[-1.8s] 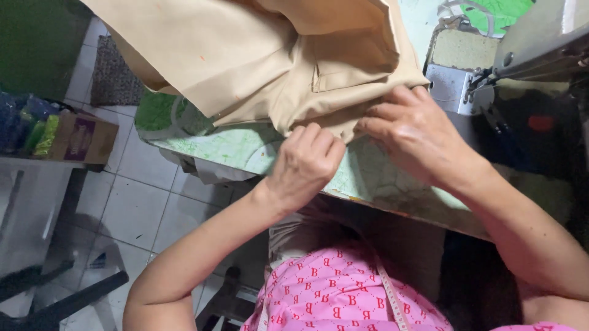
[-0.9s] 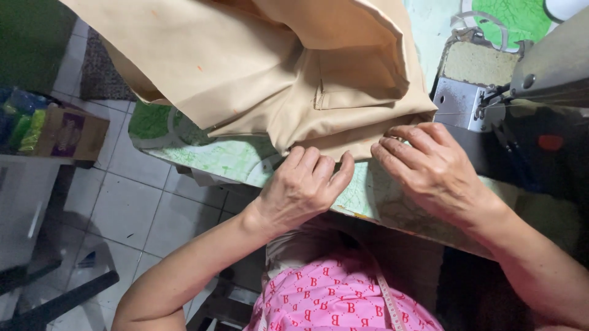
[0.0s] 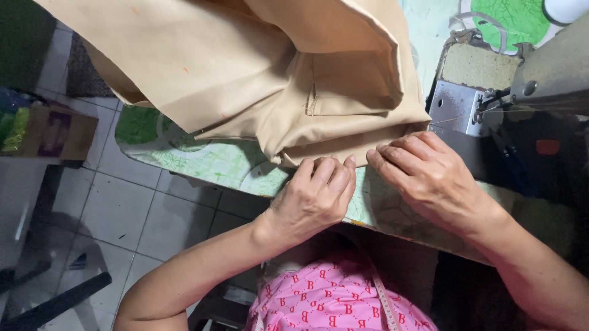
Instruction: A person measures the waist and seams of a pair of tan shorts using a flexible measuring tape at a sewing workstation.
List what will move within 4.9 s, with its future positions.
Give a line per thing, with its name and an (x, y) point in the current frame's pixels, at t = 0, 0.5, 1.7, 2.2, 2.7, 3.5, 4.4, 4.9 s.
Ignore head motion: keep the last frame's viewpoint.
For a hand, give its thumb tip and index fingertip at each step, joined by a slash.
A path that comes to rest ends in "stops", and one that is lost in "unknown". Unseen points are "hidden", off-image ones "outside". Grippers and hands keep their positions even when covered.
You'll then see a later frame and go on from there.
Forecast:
tan shorts: (267, 69) (270, 72) (265, 74) (264, 73) (261, 70) (263, 69) (262, 63) (274, 52)
left hand: (349, 167)/(354, 156) (340, 170)/(346, 156) (311, 170)/(315, 164) (311, 173)/(312, 161) (289, 146)/(299, 161) (277, 145)/(295, 154) (315, 146)/(319, 147) (376, 74)/(387, 67)
right hand: (383, 163)/(371, 155) (387, 159)/(374, 150) (380, 166)/(365, 153) (385, 158)/(369, 148) (385, 140)/(382, 139) (382, 126)/(388, 132) (338, 179)/(339, 144) (335, 179)/(346, 152)

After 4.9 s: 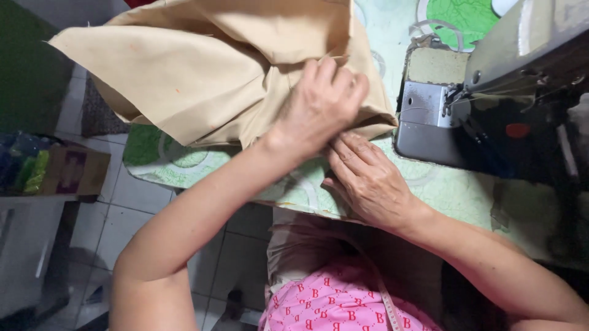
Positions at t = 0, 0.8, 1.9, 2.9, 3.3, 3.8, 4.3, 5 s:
tan shorts: (253, 74) (241, 83) (240, 116) (234, 92) (250, 97) (256, 115) (261, 113) (257, 109)
left hand: (345, 82)/(353, 75) (294, 103)/(313, 83) (267, 203)/(274, 182) (259, 151)/(264, 150) (260, 159)/(274, 163) (297, 195)/(302, 186) (332, 195)/(328, 182) (351, 169)/(350, 166)
right hand: (321, 179)/(327, 153) (336, 173)/(328, 146) (339, 171)/(335, 154) (353, 127)/(351, 125) (366, 133)/(358, 137) (377, 174)/(353, 157) (357, 198)/(355, 158) (365, 194)/(357, 162)

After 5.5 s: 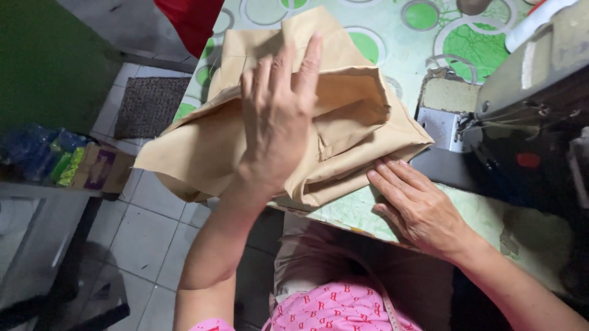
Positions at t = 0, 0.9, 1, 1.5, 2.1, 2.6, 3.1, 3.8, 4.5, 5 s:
tan shorts: (299, 120) (300, 106) (300, 110) (301, 116) (299, 119) (297, 125) (294, 127) (308, 112) (309, 109) (301, 111)
left hand: (305, 84)/(319, 51) (303, 139)/(320, 122) (296, 113)/(309, 97) (276, 98)/(280, 74) (356, 185)/(360, 174) (350, 188)/(353, 187) (356, 182)/(352, 183) (382, 219)/(368, 186) (383, 221)/(359, 181) (387, 213)/(367, 177)
right hand: (373, 208)/(370, 175) (370, 199)/(368, 174) (370, 200)/(367, 175) (370, 206)/(368, 174) (368, 198)/(365, 174) (389, 176)/(378, 172) (374, 171)/(378, 174) (401, 208)/(389, 188) outside outside

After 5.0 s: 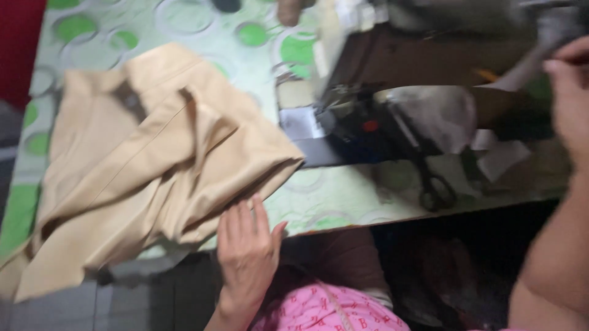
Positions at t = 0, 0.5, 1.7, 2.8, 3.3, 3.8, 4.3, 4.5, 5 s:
tan shorts: (161, 161) (158, 172) (159, 173) (164, 171) (168, 171) (160, 176) (186, 162) (147, 160) (69, 244)
left hand: (285, 221)/(255, 197) (250, 207)/(249, 203) (240, 210)/(242, 205) (232, 200)/(242, 197) (238, 194)/(247, 196) (210, 212)/(213, 207) (189, 192)/(188, 179) (118, 154)/(114, 151) outside
right hand: (552, 60)/(554, 63) (439, 141)/(438, 137) (265, 182)/(258, 194) (265, 185)/(261, 186) (274, 182)/(273, 184) (268, 192)/(263, 187) (237, 230)/(228, 206) (236, 167)/(235, 172) (62, 80)/(56, 77)

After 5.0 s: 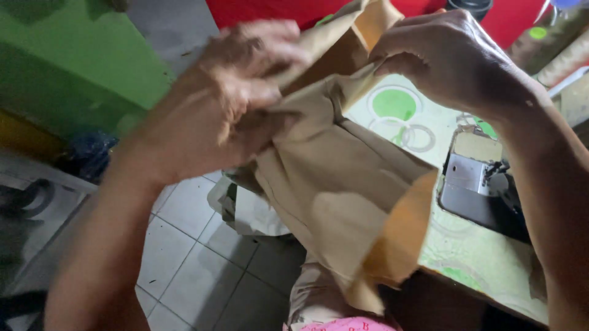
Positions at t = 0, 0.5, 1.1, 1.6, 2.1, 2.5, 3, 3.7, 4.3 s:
tan shorts: (336, 156) (334, 177) (286, 47) (345, 121) (355, 136) (356, 138) (354, 135) (357, 139) (357, 139)
left hand: (294, 123)/(302, 105) (283, 152)/(269, 143) (238, 14)/(241, 15) (339, 174)/(341, 181) (351, 183)/(360, 174) (375, 192)/(380, 191) (384, 196)/(378, 181) (385, 196)/(382, 189) (384, 198)/(382, 191)
right hand: (376, 68)/(374, 66) (415, 105)/(410, 91) unknown

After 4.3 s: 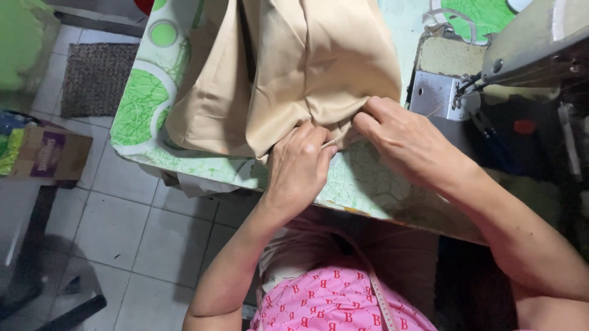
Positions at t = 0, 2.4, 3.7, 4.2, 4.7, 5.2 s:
tan shorts: (290, 74) (302, 92) (313, 89) stops
left hand: (335, 150)/(331, 141) (342, 161)/(345, 171) (347, 152)/(347, 158) stops
right hand: (370, 128)/(369, 130) outside/(570, 167) (376, 166)/(369, 153) stops

